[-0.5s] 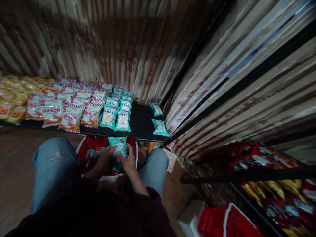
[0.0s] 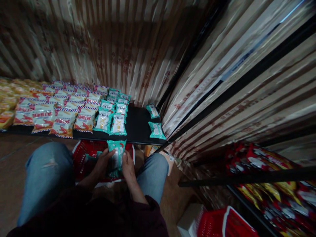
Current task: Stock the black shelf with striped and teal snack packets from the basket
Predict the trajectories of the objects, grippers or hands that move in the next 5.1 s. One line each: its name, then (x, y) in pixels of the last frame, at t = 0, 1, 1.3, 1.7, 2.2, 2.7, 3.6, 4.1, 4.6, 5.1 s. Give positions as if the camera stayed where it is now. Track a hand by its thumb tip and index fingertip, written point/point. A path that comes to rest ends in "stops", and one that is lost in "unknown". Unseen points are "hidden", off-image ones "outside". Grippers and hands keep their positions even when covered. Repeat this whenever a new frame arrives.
teal snack packet: (116, 154) (121, 154) (122, 152) (123, 149) (131, 140) (135, 128) (138, 118) (138, 116) (138, 110) (136, 106)
left hand: (115, 150)/(116, 151) (116, 151)/(114, 151) (118, 148)/(118, 147) (122, 144)/(119, 143) (130, 137)/(127, 135) (134, 132)/(131, 125) (137, 122)/(133, 116) (139, 119)/(134, 115) (140, 113)/(139, 113) (140, 110)/(143, 106)

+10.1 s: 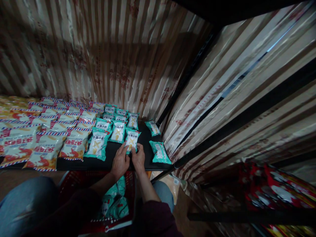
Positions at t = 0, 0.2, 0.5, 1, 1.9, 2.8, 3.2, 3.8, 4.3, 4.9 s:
teal snack packet: (131, 141) (133, 139) (134, 136) (135, 132) (134, 128) (132, 130) stops
left hand: (125, 155)/(129, 146) (128, 153)/(131, 144) (130, 149)/(133, 141) (131, 145)/(134, 137) (132, 143)/(135, 133) (135, 150)/(138, 144) (133, 164)/(136, 156) (135, 162)/(137, 156) (138, 150)/(141, 144) (149, 137)/(149, 135)
right hand: (134, 148)/(135, 145) (135, 145)/(137, 142) (136, 142)/(138, 139) (137, 137)/(139, 135) (136, 134)/(139, 127) (139, 145)/(137, 140) (136, 157)/(131, 154) (138, 157)/(132, 154) (143, 143)/(138, 141) (157, 133)/(157, 128)

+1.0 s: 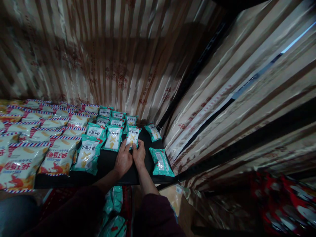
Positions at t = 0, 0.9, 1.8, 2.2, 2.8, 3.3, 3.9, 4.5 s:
left hand: (128, 154)/(131, 144) (128, 150)/(132, 140) (132, 160)/(135, 152) (129, 178)/(133, 167) (131, 175)/(134, 168) (135, 161)/(139, 153) (149, 144)/(148, 140) (153, 141)/(151, 134)
right hand: (135, 144)/(136, 141) (134, 140)/(137, 132) (136, 154)/(134, 148) (133, 170)/(127, 166) (135, 169)/(129, 165) (141, 152)/(136, 149) (157, 138)/(157, 132) (154, 135)/(158, 132)

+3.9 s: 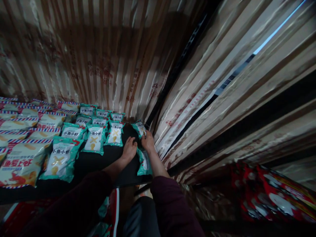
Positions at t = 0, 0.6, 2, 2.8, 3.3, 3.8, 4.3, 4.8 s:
teal snack packet: (140, 129) (138, 128) (129, 125) stops
teal snack packet: (144, 163) (144, 163) (144, 163) (145, 160) (141, 159) (137, 166) (133, 178) (133, 185)
left hand: (135, 142)/(135, 138) (139, 139)/(138, 132) (132, 132)/(129, 128) (139, 159)/(137, 150) (136, 165)/(137, 158) (135, 174)/(133, 161) (135, 198)/(137, 174) (135, 209)/(143, 189)
right hand: (144, 136)/(145, 130) (141, 132)/(146, 129) (134, 132)/(134, 126) (147, 147)/(147, 142) (141, 165)/(146, 155) (139, 174)/(142, 163) (138, 181)/(131, 174) (139, 176)/(137, 171)

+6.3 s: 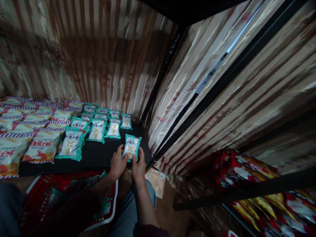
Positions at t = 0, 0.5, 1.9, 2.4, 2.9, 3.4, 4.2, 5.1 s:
teal snack packet: (131, 147) (134, 142) (139, 125) (138, 122) stops
left hand: (126, 154)/(123, 145) (128, 152)/(131, 144) (136, 134)/(136, 128) (137, 130)/(137, 126) (137, 131)/(135, 127) (138, 129)/(138, 126) (136, 132)/(135, 130) (123, 151)/(125, 147)
right hand: (134, 154)/(139, 147) (139, 147)/(140, 144) (143, 129)/(143, 125) (142, 126)/(142, 123) (141, 127)/(139, 123) (140, 127)/(141, 123) (136, 131)/(136, 125) (124, 147)/(120, 142)

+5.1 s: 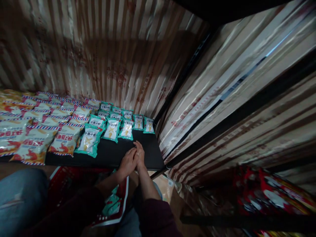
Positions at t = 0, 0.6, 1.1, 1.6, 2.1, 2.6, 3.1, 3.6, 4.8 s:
teal snack packet: (126, 129) (126, 129) (127, 129) (130, 132) (131, 134) (139, 136) (146, 137) (150, 133) (151, 132)
left hand: (136, 154)/(138, 150) (131, 152)/(129, 145) (128, 140)/(125, 133) (127, 142)/(127, 137) (130, 142)/(129, 137) (137, 141)/(136, 140) (144, 138)/(141, 136) (149, 135)/(146, 133) (150, 134)/(145, 129)
right hand: (136, 149)/(132, 144) (133, 148)/(132, 142) (132, 136)/(135, 132) (135, 135)/(135, 134) (136, 137)/(136, 137) (143, 138)/(144, 138) (151, 139)/(153, 137) (155, 138)/(157, 134) (153, 138)/(155, 132)

